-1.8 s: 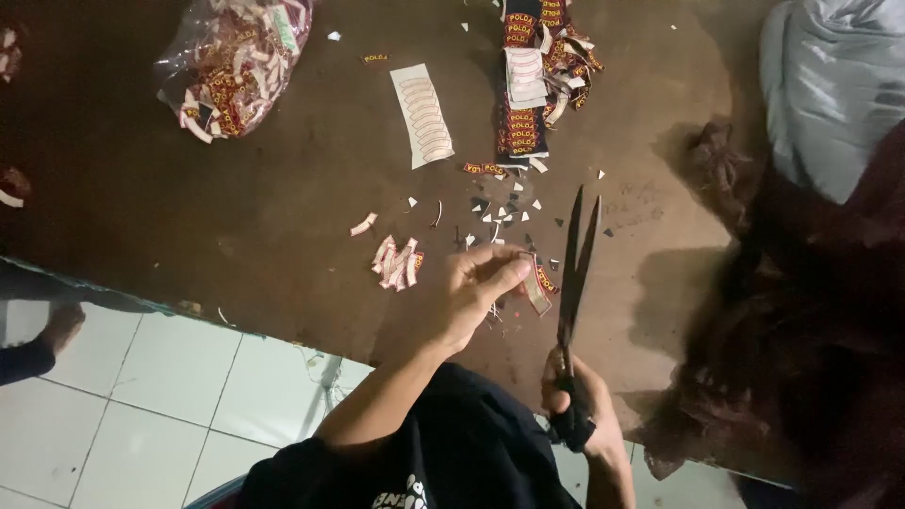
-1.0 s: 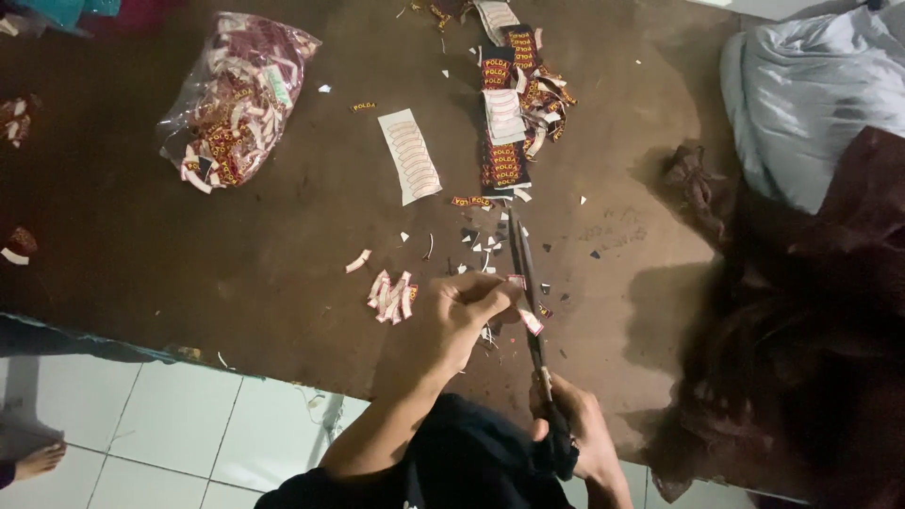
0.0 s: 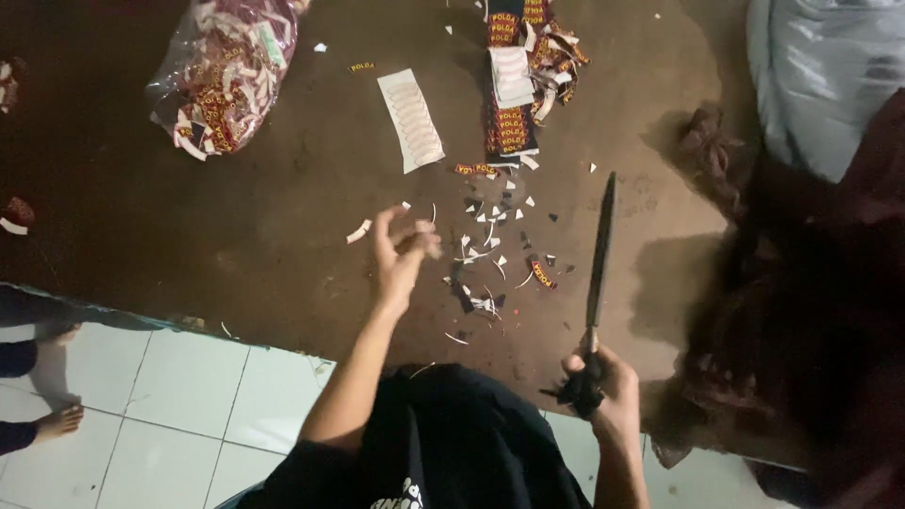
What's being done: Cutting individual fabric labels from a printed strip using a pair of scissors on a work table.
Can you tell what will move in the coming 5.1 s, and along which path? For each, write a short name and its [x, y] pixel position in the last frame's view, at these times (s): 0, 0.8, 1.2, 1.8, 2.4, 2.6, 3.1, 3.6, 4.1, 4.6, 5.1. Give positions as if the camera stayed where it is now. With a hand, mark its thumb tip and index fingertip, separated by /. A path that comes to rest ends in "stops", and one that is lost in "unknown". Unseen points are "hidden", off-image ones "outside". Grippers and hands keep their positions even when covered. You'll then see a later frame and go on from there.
large black scissors: [593, 331] [611, 382] [592, 351] [541, 338] [535, 344] [535, 346] [537, 346] [553, 338] [551, 332] [533, 341] [513, 345]
small curved POLDA label: [540, 273] [543, 270] [554, 231] [500, 240] [488, 251] [487, 253] [489, 256] [460, 285] [432, 231] [401, 235] [412, 241]
left hand: [428, 228]/[407, 214] [542, 269]/[538, 264] [547, 238]/[543, 233] [490, 241]/[498, 229] [494, 258]/[501, 258] [489, 262]/[499, 262] [490, 264]/[500, 261] [479, 253]/[482, 255] [459, 255]/[430, 189] [430, 233]/[435, 213] [443, 243]/[437, 232]
right hand: [567, 360]/[573, 365] [587, 397]/[593, 423] [572, 382]/[572, 395] [541, 405]/[544, 390] [539, 410]/[548, 405] [530, 403]/[550, 403] [537, 405]/[549, 403] [538, 386]/[553, 389] [539, 376]/[548, 379] [527, 390]/[532, 393] [516, 406]/[530, 401]

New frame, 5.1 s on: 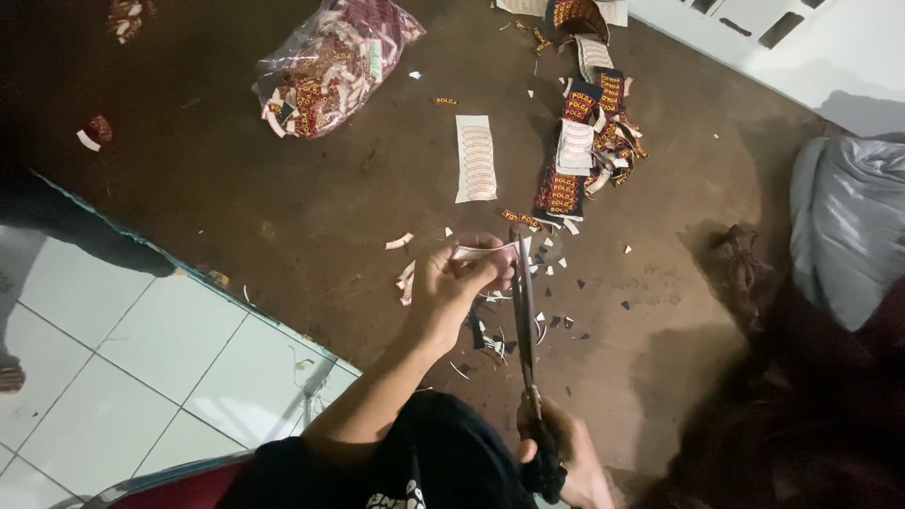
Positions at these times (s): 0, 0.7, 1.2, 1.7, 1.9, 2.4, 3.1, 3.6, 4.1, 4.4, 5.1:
large black scissors: [530, 382] [535, 377] [535, 379] [535, 381] [536, 382] [551, 378] [531, 389] [526, 392] [526, 389] [526, 386] [540, 391]
small curved POLDA label: [485, 252] [493, 261] [494, 263] [495, 264] [495, 267] [497, 260] [493, 252] [526, 266] [526, 265] [528, 260] [524, 267]
left hand: [506, 263]/[504, 252] [513, 281]/[509, 258] [511, 284]/[507, 265] [515, 281]/[515, 272] [517, 282]/[518, 278] [502, 268]/[511, 244] [493, 263]/[491, 254] [512, 277]/[461, 272] [512, 278]/[456, 276] [508, 278]/[463, 275] [516, 299]/[501, 252]
right hand: [523, 439]/[530, 442] [522, 431]/[531, 436] [520, 431]/[530, 434] [518, 432]/[529, 436] [515, 425]/[525, 426] [528, 420]/[542, 427] [530, 440]/[515, 438] [522, 446]/[524, 446] [515, 443]/[520, 447] [507, 435]/[523, 440] [531, 441]/[541, 450]

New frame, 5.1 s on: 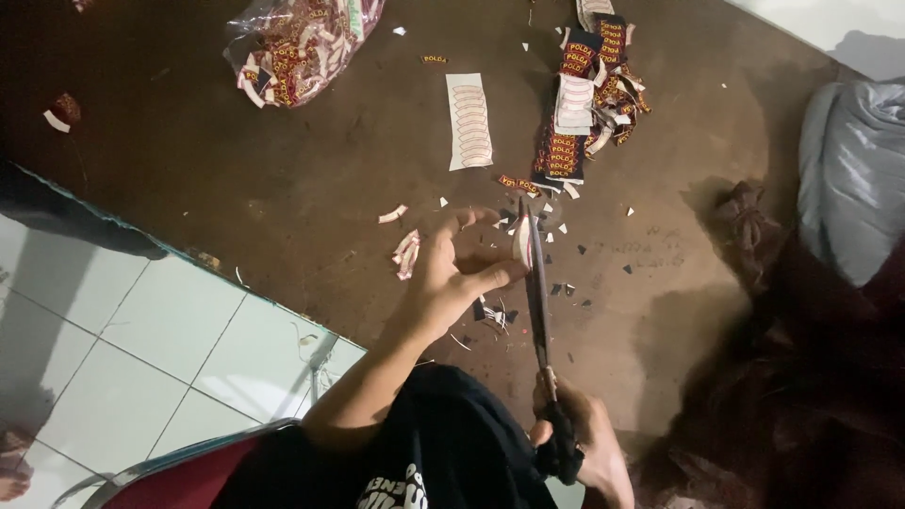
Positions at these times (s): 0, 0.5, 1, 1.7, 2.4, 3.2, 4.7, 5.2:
small curved POLDA label: [525, 240] [527, 239] [533, 241] [534, 240] [540, 250] [549, 264] [555, 290] [556, 300]
left hand: [517, 275]/[499, 225] [521, 266]/[490, 193] [524, 268]/[500, 201] [524, 269]/[497, 203] [531, 278]/[511, 226] [544, 295]/[527, 261] [547, 282]/[562, 281] [549, 279]/[561, 276]
right hand: [537, 417]/[547, 423] [540, 424]/[545, 424] [542, 428]/[550, 424] [541, 424]/[543, 421] [539, 418]/[545, 414] [539, 412]/[544, 409] [529, 397]/[553, 408] [539, 409]/[549, 402]

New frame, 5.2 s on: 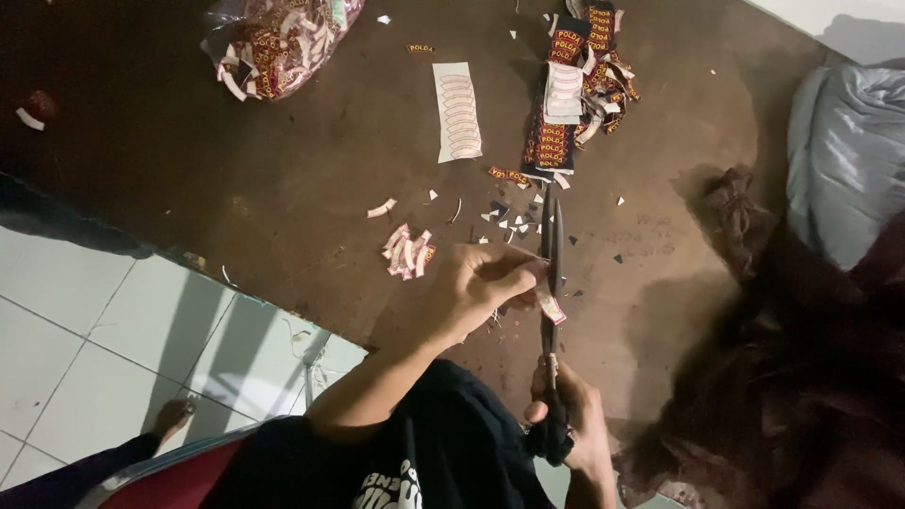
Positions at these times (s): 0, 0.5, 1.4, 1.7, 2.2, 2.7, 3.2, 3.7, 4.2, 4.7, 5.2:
large black scissors: [549, 351] [558, 348] [585, 372] [588, 373] [586, 376] [560, 360] [517, 373] [540, 367] [560, 339] [506, 137] [502, 131]
small curved POLDA label: [546, 294] [550, 285] [417, 242] hidden hidden hidden hidden hidden hidden hidden hidden
small curved POLDA label: [501, 173] [501, 173] [501, 173] [501, 173] [520, 176] [386, 215] [370, 221] [353, 228] stops
bunch of black and white fabric scraps: [505, 229] [505, 229] [505, 229] [505, 229] [505, 229] [505, 229] [505, 229] [506, 248] [533, 252] [494, 238] [494, 238]
left hand: [538, 274]/[550, 269] [540, 268]/[549, 263] [423, 246]/[416, 226] [483, 197]/[484, 180] [508, 172]/[506, 174] [385, 219]/[386, 218] [418, 255]/[410, 216] [513, 256]/[506, 219] [538, 231]/[541, 234] [460, 148]/[439, 139] [473, 177]/[466, 166]
right hand: [531, 403]/[541, 395] [532, 381]/[542, 402] [560, 405]/[559, 406] [566, 385]/[556, 403] [559, 383]/[562, 399] [542, 373]/[533, 389] [500, 386]/[502, 401] [518, 376]/[512, 391] [536, 349]/[530, 361] [500, 165]/[497, 158] [489, 160]/[491, 155]

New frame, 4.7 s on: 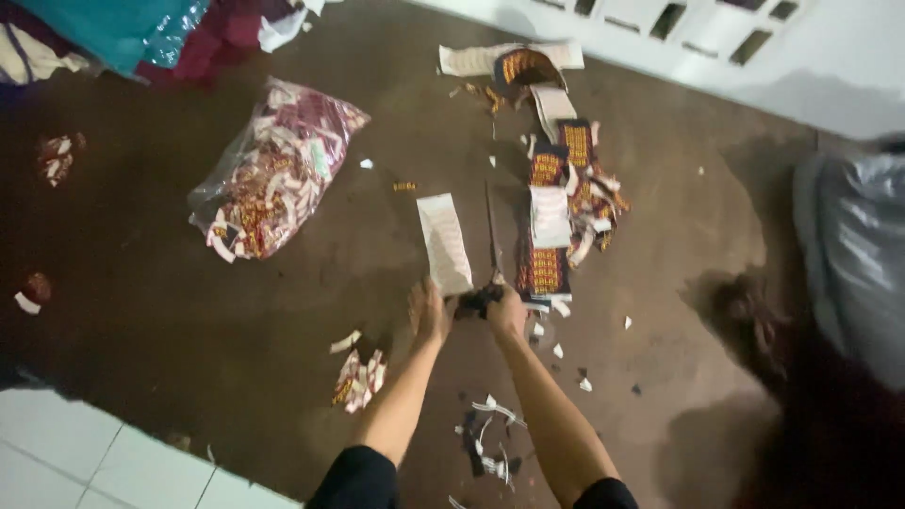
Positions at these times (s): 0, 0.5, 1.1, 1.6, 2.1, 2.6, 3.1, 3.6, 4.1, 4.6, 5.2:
large black scissors: [496, 269] [493, 257] [520, 336] [556, 373] [622, 467] outside outside outside outside outside outside
white-backed strip of printed labels: [444, 245] [454, 242] [491, 339] [468, 405] [503, 477] outside outside outside outside outside outside
left hand: [451, 287]/[429, 277] [469, 307]/[461, 293] [501, 336]/[495, 330] [476, 394]/[444, 396] [503, 504]/[505, 483] outside outside outside outside outside outside
right hand: [493, 299]/[490, 290] [483, 289]/[485, 281] [490, 376]/[486, 367] [537, 396]/[528, 393] [549, 482]/[572, 490] outside outside outside outside outside outside

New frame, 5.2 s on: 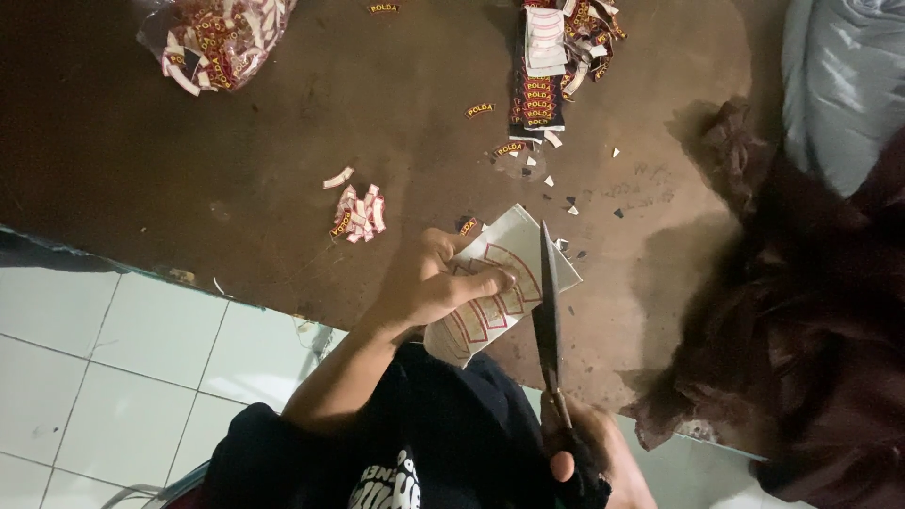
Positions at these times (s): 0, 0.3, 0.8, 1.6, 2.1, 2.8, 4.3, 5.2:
large black scissors: [554, 385] [556, 381] [558, 383] [567, 382] [566, 375] [574, 382] [574, 371] [579, 363]
white-backed strip of printed labels: [499, 284] [496, 283] [499, 283] [493, 288] [500, 298] [490, 304] [501, 309] [507, 302]
left hand: [502, 280]/[507, 281] [504, 279]/[504, 280] [506, 280]/[500, 284] [500, 273]/[482, 283] [521, 282]/[486, 300] [516, 289]/[491, 298] [529, 296]/[507, 303] [539, 283]/[544, 279]
right hand: [561, 451]/[568, 449] [557, 449]/[571, 445] [560, 452]/[563, 442] [556, 440]/[572, 444] [563, 444]/[572, 437] [555, 437]/[586, 441] [560, 426]/[581, 430] [558, 417]/[581, 419]

